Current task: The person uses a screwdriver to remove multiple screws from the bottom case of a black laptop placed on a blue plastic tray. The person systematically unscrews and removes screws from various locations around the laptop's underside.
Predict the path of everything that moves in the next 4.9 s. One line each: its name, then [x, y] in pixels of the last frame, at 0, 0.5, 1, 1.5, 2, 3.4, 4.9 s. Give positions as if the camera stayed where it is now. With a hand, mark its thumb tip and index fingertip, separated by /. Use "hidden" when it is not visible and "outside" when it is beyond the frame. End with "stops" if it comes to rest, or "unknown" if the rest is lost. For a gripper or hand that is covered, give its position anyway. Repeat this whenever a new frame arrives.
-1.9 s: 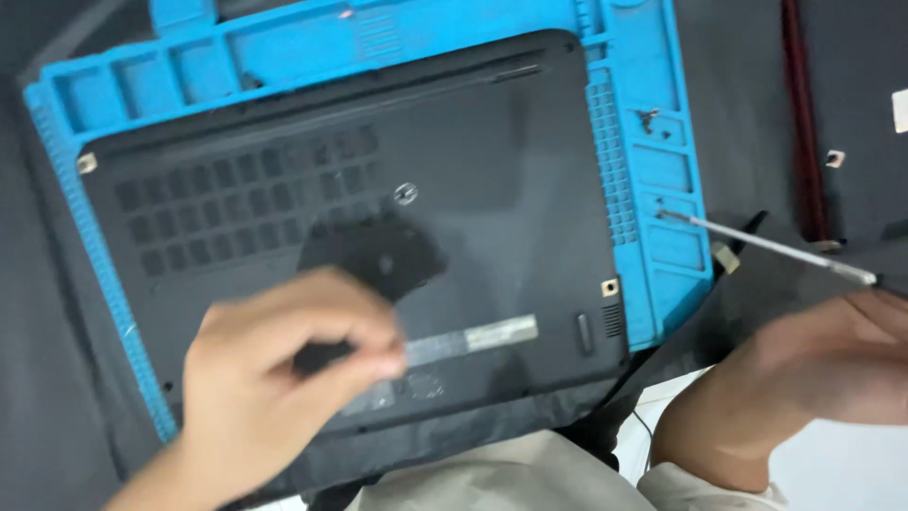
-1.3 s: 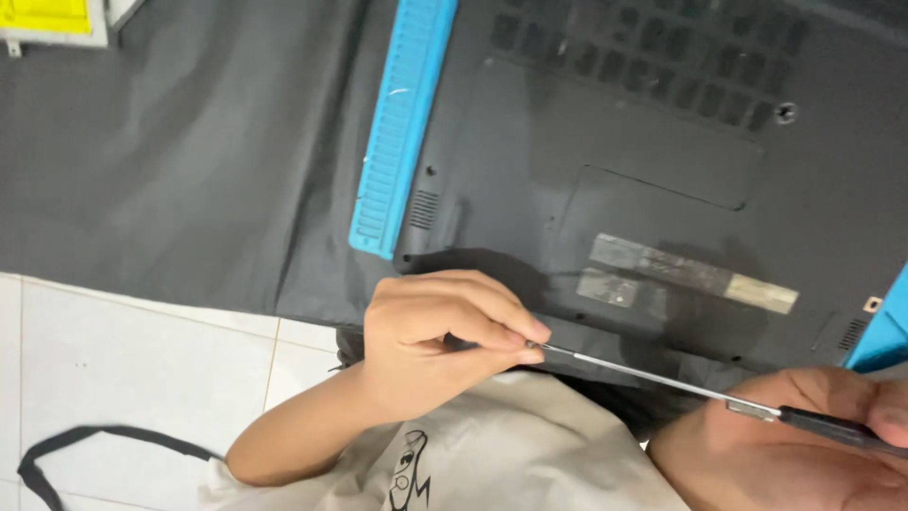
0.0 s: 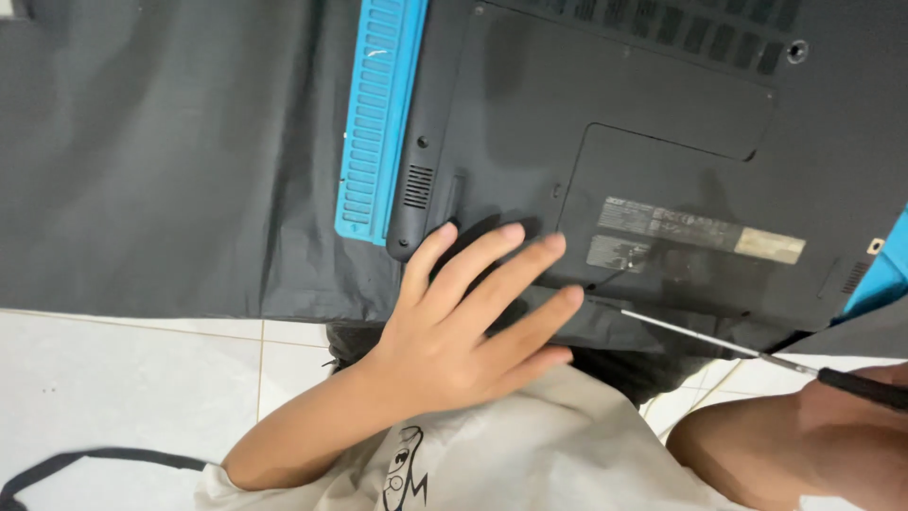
long screwdriver with black and blue handle: [823, 375] [777, 376] [719, 378] [717, 362] [725, 359] [696, 395] [726, 381]
small black screw: [589, 298] [587, 294] [586, 288] [605, 285] [614, 285] hidden hidden
left hand: [570, 365]/[562, 307] [562, 334]/[570, 283] [558, 335]/[576, 294] [554, 332]/[565, 295] [555, 331]/[550, 299] [642, 351]/[656, 332] [644, 322]/[660, 309]

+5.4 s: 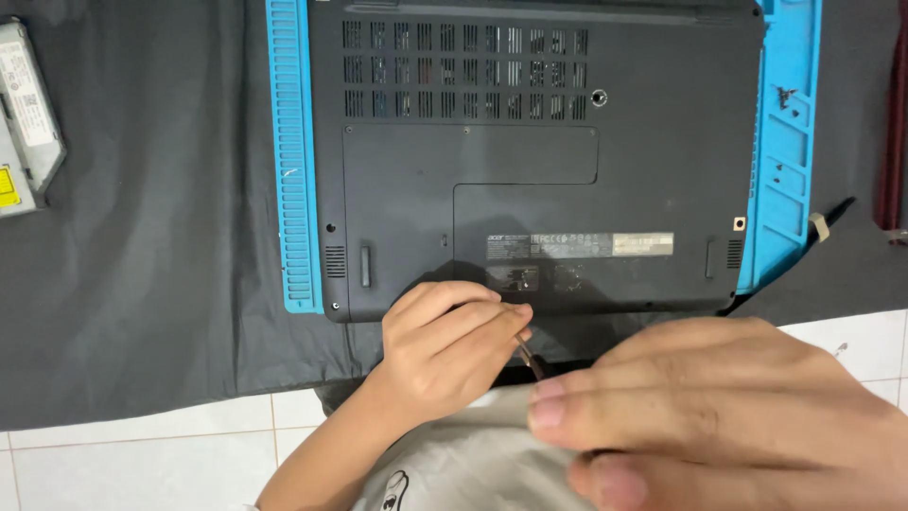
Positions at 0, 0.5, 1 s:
long screwdriver with black and blue handle: [541, 373] [541, 358] [585, 381]
right hand: outside/[588, 463] [631, 464]/[611, 431] [562, 409]/[584, 324]

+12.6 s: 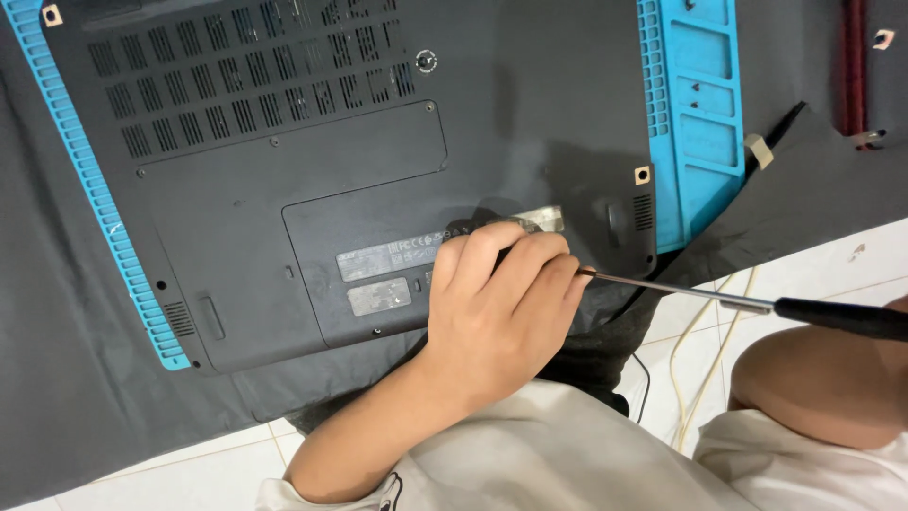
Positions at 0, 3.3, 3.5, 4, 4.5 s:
long screwdriver with black and blue handle: hidden [765, 212] [752, 214] [790, 221] [773, 225]
left hand: [578, 277]/[572, 260] [613, 294]/[647, 199] [732, 214]/[762, 142] [710, 204]/[740, 187] [685, 203]/[728, 188]

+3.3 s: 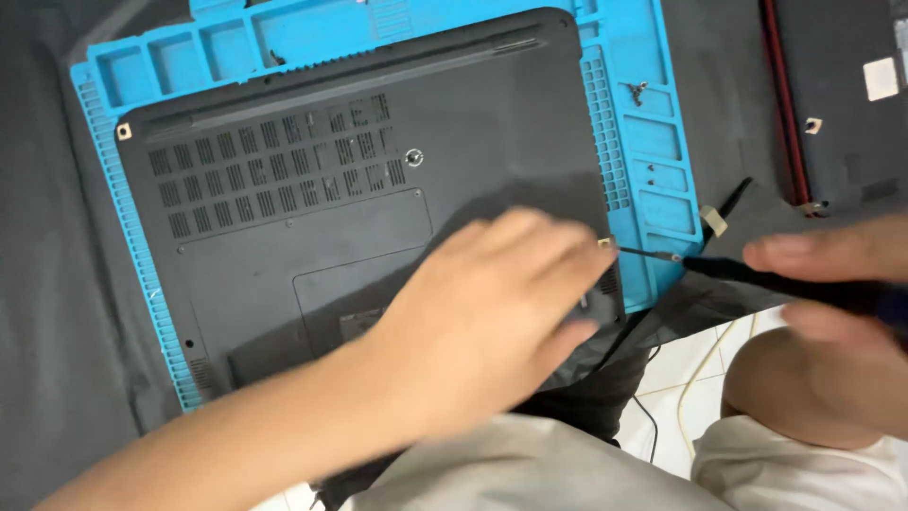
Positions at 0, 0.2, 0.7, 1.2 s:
long screwdriver with black and blue handle: [704, 265] [705, 264] [717, 275] [695, 281]
left hand: [568, 346]/[587, 264] [655, 275]/[663, 219] [643, 265]/[662, 252] [624, 264]/[656, 252]
right hand: [832, 288]/[845, 254] [765, 266]/[831, 268] [778, 329]/[831, 278] [746, 343]/[783, 264]

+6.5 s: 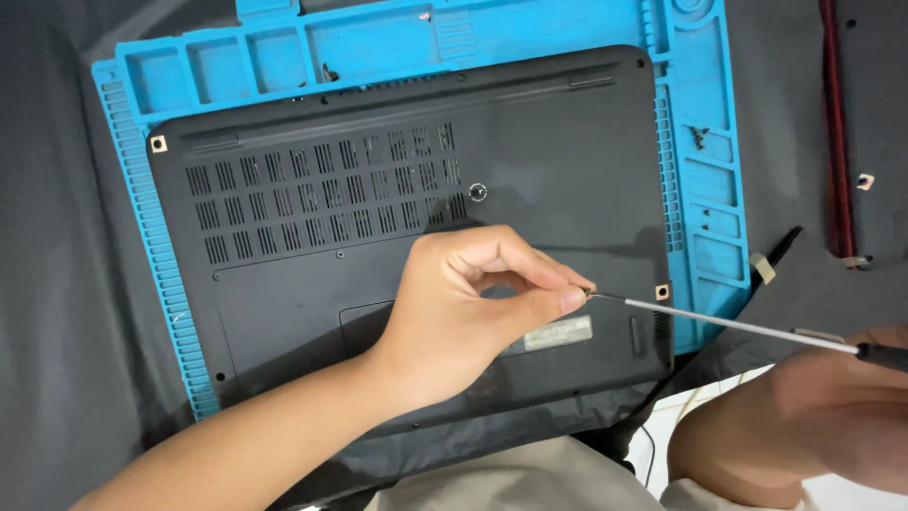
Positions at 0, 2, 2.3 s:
left hand: [570, 297]/[562, 292] [448, 214]/[439, 143] [453, 204]/[460, 189]

